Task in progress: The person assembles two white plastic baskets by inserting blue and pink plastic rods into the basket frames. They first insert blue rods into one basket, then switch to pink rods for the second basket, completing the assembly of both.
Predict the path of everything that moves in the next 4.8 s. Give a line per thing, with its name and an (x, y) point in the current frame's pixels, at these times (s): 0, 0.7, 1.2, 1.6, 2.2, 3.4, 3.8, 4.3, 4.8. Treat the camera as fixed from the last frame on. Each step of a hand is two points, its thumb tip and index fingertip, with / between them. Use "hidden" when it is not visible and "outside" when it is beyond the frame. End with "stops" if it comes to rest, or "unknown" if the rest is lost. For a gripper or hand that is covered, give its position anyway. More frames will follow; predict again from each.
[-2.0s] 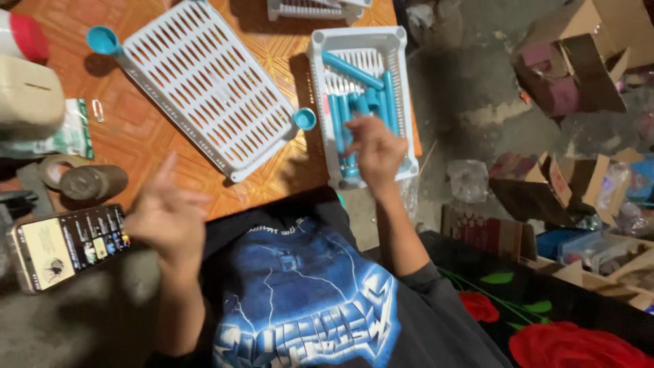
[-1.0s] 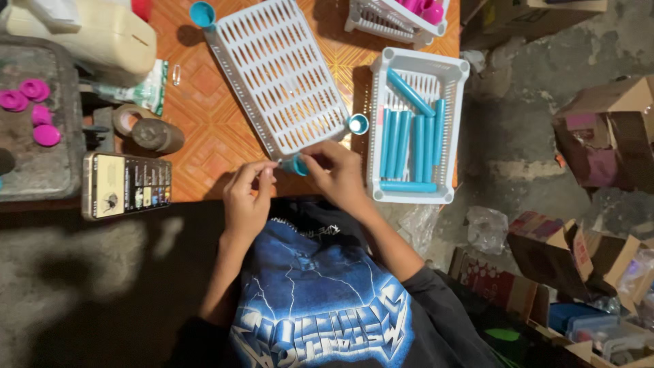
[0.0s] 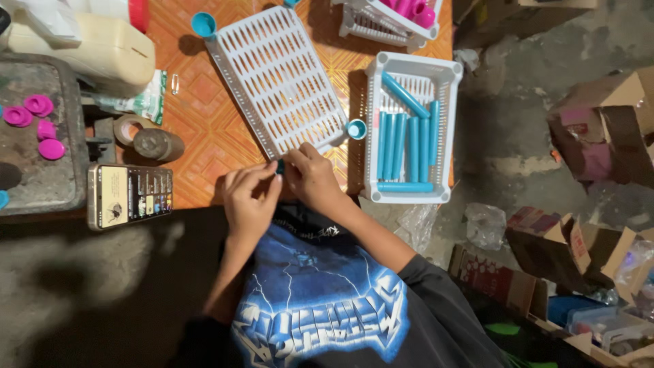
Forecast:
white basket with blue feet: (278, 84) (252, 98) (262, 103) (274, 125) (278, 142) (297, 133) stops
white basket with red sticker: (412, 129) (412, 129) (412, 129) (412, 129) (424, 140) (431, 125) stops
blue plastic foot cap: (280, 166) (301, 180) (319, 198) hidden hidden hidden hidden hidden hidden
blue plastic rod: (405, 95) (405, 95) (405, 95) (405, 95) (405, 95) (386, 84) (376, 87) (381, 80) (387, 73)
left hand: (277, 178)/(273, 169) (273, 140)/(267, 124) (315, 161)/(301, 109) (304, 185)/(312, 149) (273, 209)/(290, 182) (322, 180)/(329, 155) (317, 180)/(328, 157) (315, 181)/(326, 161) (317, 179)/(334, 156)
right hand: (289, 165)/(289, 159) (324, 170)/(327, 144) (421, 180)/(422, 176) (452, 167)/(467, 160) (464, 175)/(470, 168) (411, 98)/(404, 79) (385, 86)/(383, 85) (371, 75)/(372, 79) (425, 137)/(436, 114)

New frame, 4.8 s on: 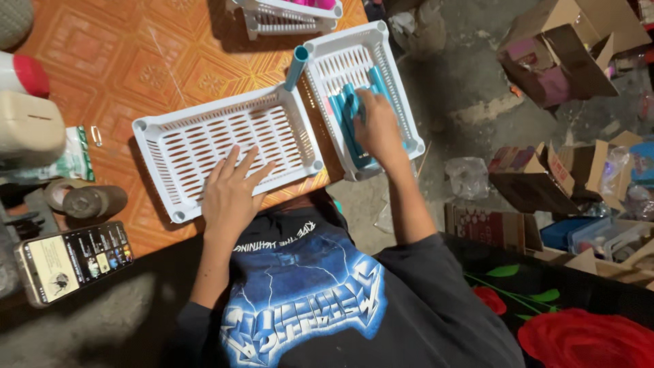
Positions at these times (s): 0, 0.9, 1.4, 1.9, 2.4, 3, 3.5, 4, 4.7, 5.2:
blue plastic rod: (350, 105) (345, 155) (330, 164) (326, 159) (321, 155) stops
blue plastic rod: hidden hidden hidden hidden (342, 116) (365, 109) (274, 192) (97, 114) (120, 103) (113, 93)
blue plastic rod: hidden hidden hidden hidden (352, 112) (373, 114) (253, 198) (63, 123) (114, 124) (79, 201)
left hand: (264, 189)/(273, 163) (266, 190)/(275, 162) (267, 190)/(276, 161) (269, 187)/(278, 161) (273, 189)/(273, 161) (310, 207)/(311, 187) (261, 189)/(276, 181) (83, 96)/(69, 86) (129, 104)/(110, 105) (30, 201)/(77, 179)
right hand: (358, 117)/(359, 92) (394, 124)/(360, 131) (358, 145)/(342, 165) (348, 160)/(338, 175) (356, 135)/(360, 118) (364, 133)/(373, 121) (283, 223)/(273, 201) (372, 175)/(369, 178) (384, 160)/(381, 159) (392, 152)/(389, 151)

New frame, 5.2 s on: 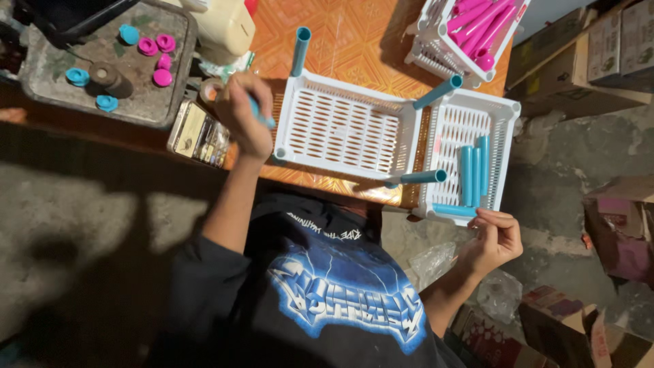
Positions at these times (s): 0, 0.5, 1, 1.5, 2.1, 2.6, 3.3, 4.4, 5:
empty white slotted basket: hidden hidden hidden hidden hidden hidden (481, 191) (452, 101) (530, 93)
white basket with red sticker: (468, 156) (468, 156) (468, 156) (468, 156) (464, 156) (469, 172) (577, 265) (467, 172) (471, 176)
blue plastic rod: (257, 110) (273, 152) (276, 148) stops
left hand: (242, 91)/(263, 95) (265, 128)/(271, 149) (287, 144)/(286, 158) (269, 186)/(288, 162) (419, 228)/(423, 192) (433, 204)/(429, 203) (433, 212)/(457, 186) (366, 158)/(385, 108) (430, 197)/(445, 174)
right hand: (484, 218)/(485, 215) (481, 214)/(482, 213) (484, 213)/(487, 210) (542, 226)/(512, 227) (496, 190)/(506, 192) (497, 209)/(498, 214) (562, 308)/(561, 310) (473, 198)/(484, 199) (443, 172)/(495, 132)

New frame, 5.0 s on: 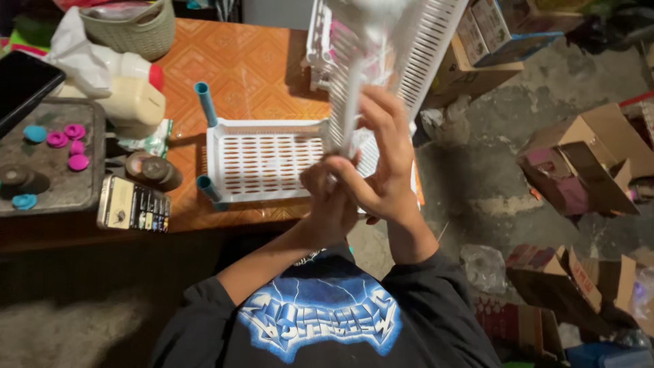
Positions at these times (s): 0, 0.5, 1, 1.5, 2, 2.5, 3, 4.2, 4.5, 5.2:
white basket with blue feet: (271, 162) (271, 162) (263, 137) (266, 101) (249, 97) (247, 98) (240, 99) (232, 111) (231, 118) (227, 117)
empty white slotted basket: (383, 72) (450, 85) (462, 113) (390, 137) (356, 125) (345, 123) (340, 124) (340, 126) stops
blue plastic rod: (349, 103) (349, 103) (345, 125) (305, 131) (282, 125) (283, 123) stops
blue plastic rod: (359, 179) (359, 179) (345, 196) (294, 193) (282, 188) (282, 185) stops
blue plastic rod: (206, 104) (206, 104) (229, 64) (314, 56) (300, 57) (300, 57) (298, 56) hidden hidden hidden
blue plastic rod: (209, 189) (209, 189) (218, 169) (303, 162) (296, 163) (294, 161) (291, 160) (296, 160) (298, 165) (293, 166)
left hand: (359, 184)/(360, 159) (243, 189)/(202, 177) (211, 167)/(209, 154) (256, 135)/(279, 124) (246, 143)/(268, 133) (254, 161)/(182, 144) (242, 158)/(183, 136) (260, 177)/(205, 161) (251, 183)/(217, 172) (247, 183)/(218, 171)
right hand: (338, 152)/(357, 106) (481, 133)/(470, 131) (480, 161)/(472, 157) (392, 175)/(394, 168) (352, 173)/(354, 169) (340, 181)/(345, 167) (331, 184)/(337, 170) (316, 193)/(317, 183) (311, 201)/(314, 187) (303, 198)/(306, 181)

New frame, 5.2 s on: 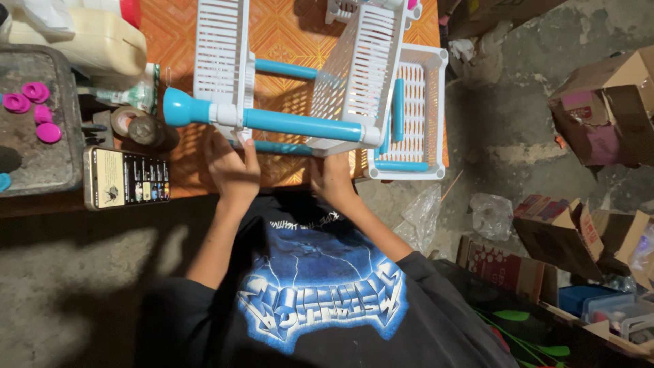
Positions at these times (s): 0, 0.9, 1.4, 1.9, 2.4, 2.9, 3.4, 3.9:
white basket with blue feet: (223, 61) (226, 53) (234, 57) (232, 70) (220, 56) (223, 82) (232, 122) (258, 84)
empty white slotted basket: (356, 82) (356, 68) (358, 66) (350, 82) (351, 83) (354, 103) (348, 107) (352, 93)
blue plastic foot cap: hidden (221, 155) (227, 139) (222, 149) (212, 153) (216, 172) (222, 92) (226, 39)
blue plastic rod: (285, 70) (290, 75) (296, 67) (291, 75) (286, 76) (284, 92) (271, 6) outside
blue plastic rod: (283, 148) (286, 159) (290, 146) (285, 156) (279, 160) (282, 175) (279, 105) (289, 42)
blue plastic rod: hidden outside outside outside outside outside (315, 67) (324, 164)
blue plastic rod: (301, 125) (307, 117) (304, 95) (299, 114) (295, 121) (299, 147) (306, 186) hidden
left hand: (249, 142)/(216, 127) (114, 101)/(153, 124) outside outside outside (230, 55)/outside (264, 175)/(187, 103) (237, 191)/(212, 141)
right hand: (312, 161)/(316, 143) (452, 60)/(434, 97) outside outside (447, 69)/(455, 5) (370, 102)/(406, 29) (344, 153)/(351, 120) (371, 176)/(372, 144)

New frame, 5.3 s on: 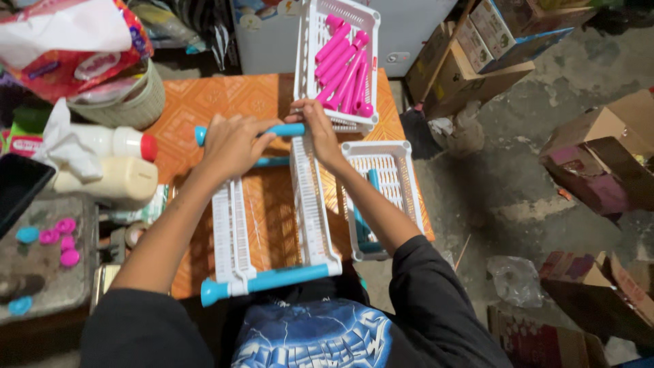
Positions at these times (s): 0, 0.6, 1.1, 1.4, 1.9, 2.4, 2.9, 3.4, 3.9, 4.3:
white basket with blue feet: (231, 225) (198, 219) (243, 194) (242, 212) (252, 250) (252, 250) (252, 250) (252, 250) (252, 250) hidden
empty white slotted basket: (314, 204) (277, 184) (246, 139) (237, 158) (244, 206) stops
blue plastic rod: (281, 130) (224, 111) (175, 172) hidden hidden hidden hidden hidden hidden hidden
blue plastic rod: (271, 162) (239, 146) hidden hidden hidden hidden hidden hidden hidden hidden
blue plastic rod: (288, 276) (273, 260) (325, 200) hidden hidden hidden hidden hidden hidden hidden
blue plastic rod: (374, 182) (374, 182) (374, 182) (374, 182) (365, 183) (400, 132) (388, 92) (359, 90) (365, 98) (370, 113)
left hand: (273, 135)/(280, 123) (200, 179)/(157, 127) (238, 200)/(206, 197) (245, 208)/(210, 210) (253, 220)/(254, 202) (285, 231)/(285, 198) (178, 38)/(161, 20) (221, 85)/(214, 45) (227, 94)/(229, 86) (227, 109)/(229, 104)
right hand: (309, 105)/(295, 103) (329, 216)/(322, 206) (395, 208)/(396, 208) (406, 214)/(404, 214) (366, 194)/(372, 166) (407, 112)/(394, 115) (410, 64)/(388, 85) (357, 49)/(359, 78) (356, 66)/(363, 94) (356, 87)/(367, 114)

